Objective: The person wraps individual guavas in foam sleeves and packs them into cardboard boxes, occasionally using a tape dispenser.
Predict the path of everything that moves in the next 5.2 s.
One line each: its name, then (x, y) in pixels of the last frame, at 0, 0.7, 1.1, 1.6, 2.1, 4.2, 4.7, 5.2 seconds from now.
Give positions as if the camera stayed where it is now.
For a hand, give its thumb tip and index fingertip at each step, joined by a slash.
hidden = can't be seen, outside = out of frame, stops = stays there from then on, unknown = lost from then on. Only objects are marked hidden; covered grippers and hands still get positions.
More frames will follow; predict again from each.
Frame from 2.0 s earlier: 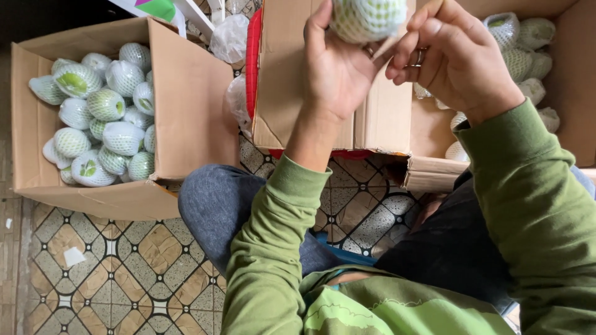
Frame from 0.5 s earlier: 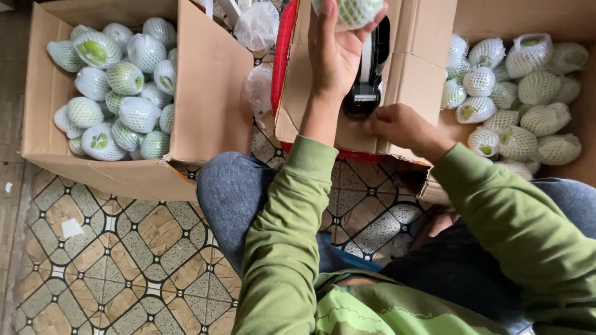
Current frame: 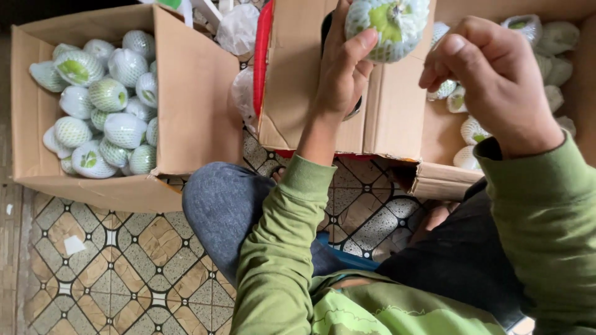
guava in white foam net: (386, 26) (402, 35) (409, 40) (400, 36) (424, 37) hidden (91, 133) (91, 133)
left hand: (372, 40)/(374, 11) (385, 51)/(391, 10) (359, 41)/(407, 14) (361, 43)/(399, 16) (413, 69)/(390, 13) unknown
right hand: (445, 40)/(433, 71) (413, 67)/(436, 73) (428, 84)/(453, 59) (426, 74)/(439, 48) (430, 52)/(439, 40) unknown

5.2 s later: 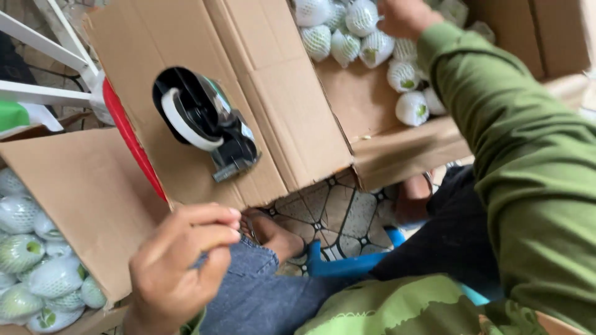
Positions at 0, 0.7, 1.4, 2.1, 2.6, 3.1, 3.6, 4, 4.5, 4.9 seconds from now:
guava in white foam net: (314, 10) (334, 0) (346, 153) (307, 198) (300, 206) (294, 198) (289, 200) (283, 198) (284, 202) (284, 210)
left hand: (225, 227)/(232, 235) (217, 200)/(231, 210) (281, 221)/(314, 113) (278, 215)/(236, 168) (266, 245)/(266, 235) (286, 227)/(280, 229) (238, 199)/(239, 183) (256, 218)/(238, 197) (234, 199)/(228, 215) (224, 219)/(228, 217)
right hand: (374, 28)/(377, 15) (325, 13)/outside (383, 201)/(353, 79) (348, 229)/(284, 142) (335, 198)/(278, 156) (319, 205)/(268, 164) (316, 209)/(266, 163) (308, 215)/(258, 171) (311, 218)/(262, 170) (311, 221)/(261, 175)

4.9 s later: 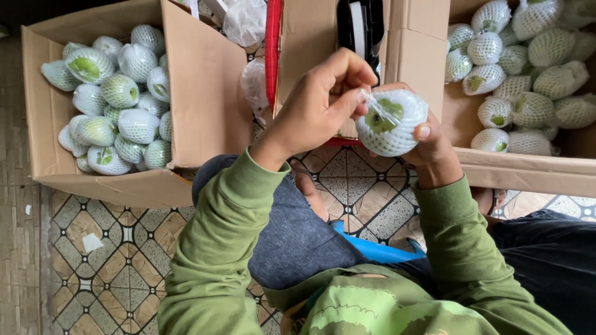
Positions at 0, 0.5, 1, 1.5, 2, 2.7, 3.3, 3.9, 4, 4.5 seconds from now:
guava in white foam net: (391, 121) (383, 123) (385, 124) (374, 127) (380, 123) (371, 118) (382, 110) (374, 112) (380, 115) (380, 108)
left hand: (362, 92)/(370, 87) (366, 96)/(367, 87) (363, 90)/(361, 93) (360, 112)/(365, 101) (359, 90)/(356, 87) (346, 62)/(352, 56) (344, 56)/(348, 50) (358, 82)/(363, 72) (365, 91)/(370, 78) (368, 82)/(373, 67)
right hand: (416, 132)/(378, 93) (404, 132)/(374, 95) (406, 132)/(375, 95) (397, 135)/(370, 100) (398, 132)/(377, 94) (372, 141)/(396, 86) (353, 148)/(410, 107) (427, 106)/(386, 77) (422, 98)/(358, 85) (429, 107)/(363, 90)

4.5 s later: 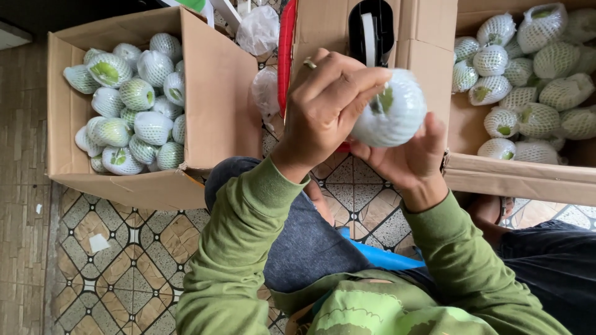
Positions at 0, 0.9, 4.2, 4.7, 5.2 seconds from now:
guava in white foam net: (388, 108) (385, 124) hidden (395, 21) (397, 23)
right hand: (436, 108)/(372, 92) (434, 117)/(377, 99) (392, 91)/(387, 108) (436, 15)/(440, 29) (399, 22)/(474, 34)

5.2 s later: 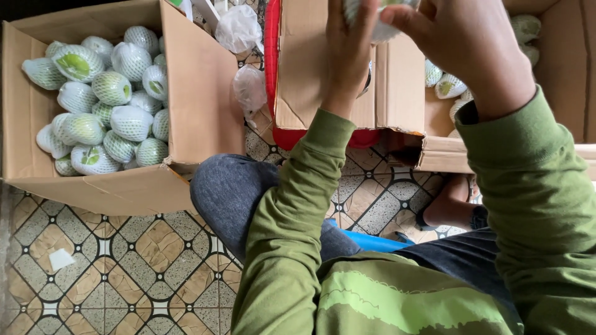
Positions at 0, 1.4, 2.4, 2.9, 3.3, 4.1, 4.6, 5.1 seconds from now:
guava in white foam net: (380, 16) (445, 66) (421, 81) (419, 76) (413, 77) (407, 80) (409, 78) (410, 76)
left hand: outside (443, 73)/(434, 45) (392, 70)/(398, 54) (408, 50)/(406, 53) (400, 82)/(399, 69) (391, 77)/(392, 68) (383, 57)/(389, 33) (379, 46)/(387, 50)
right hand: (381, 15)/(448, 25) (471, 75)/(435, 34) (440, 101)/(425, 50) (435, 88)/(420, 47) (429, 89)/(415, 49) (418, 93)/(410, 53) (420, 93)/(425, 53) (412, 95)/(432, 53)

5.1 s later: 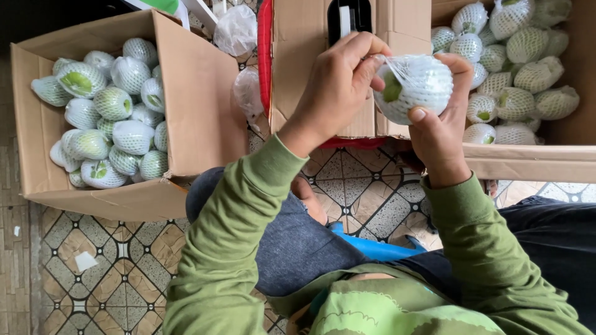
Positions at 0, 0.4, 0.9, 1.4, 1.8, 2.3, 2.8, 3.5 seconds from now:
guava in white foam net: (413, 88) (407, 93) (402, 95) (411, 119) (390, 92) (410, 97) (406, 113) (418, 80)
left hand: (377, 57)/(387, 60) (392, 87)/(397, 69) (388, 66)/(387, 58) (400, 76)/(405, 62) (378, 48)/(383, 38) (399, 69)/(407, 58) (397, 78)/(413, 69) (397, 72)/(390, 72)
right hand: (416, 110)/(440, 60) (406, 115)/(430, 66) (430, 97)/(386, 73) (464, 112)/(380, 89) (443, 138)/(447, 62) (448, 87)/(394, 65) (455, 90)/(387, 81) (434, 113)/(445, 53)

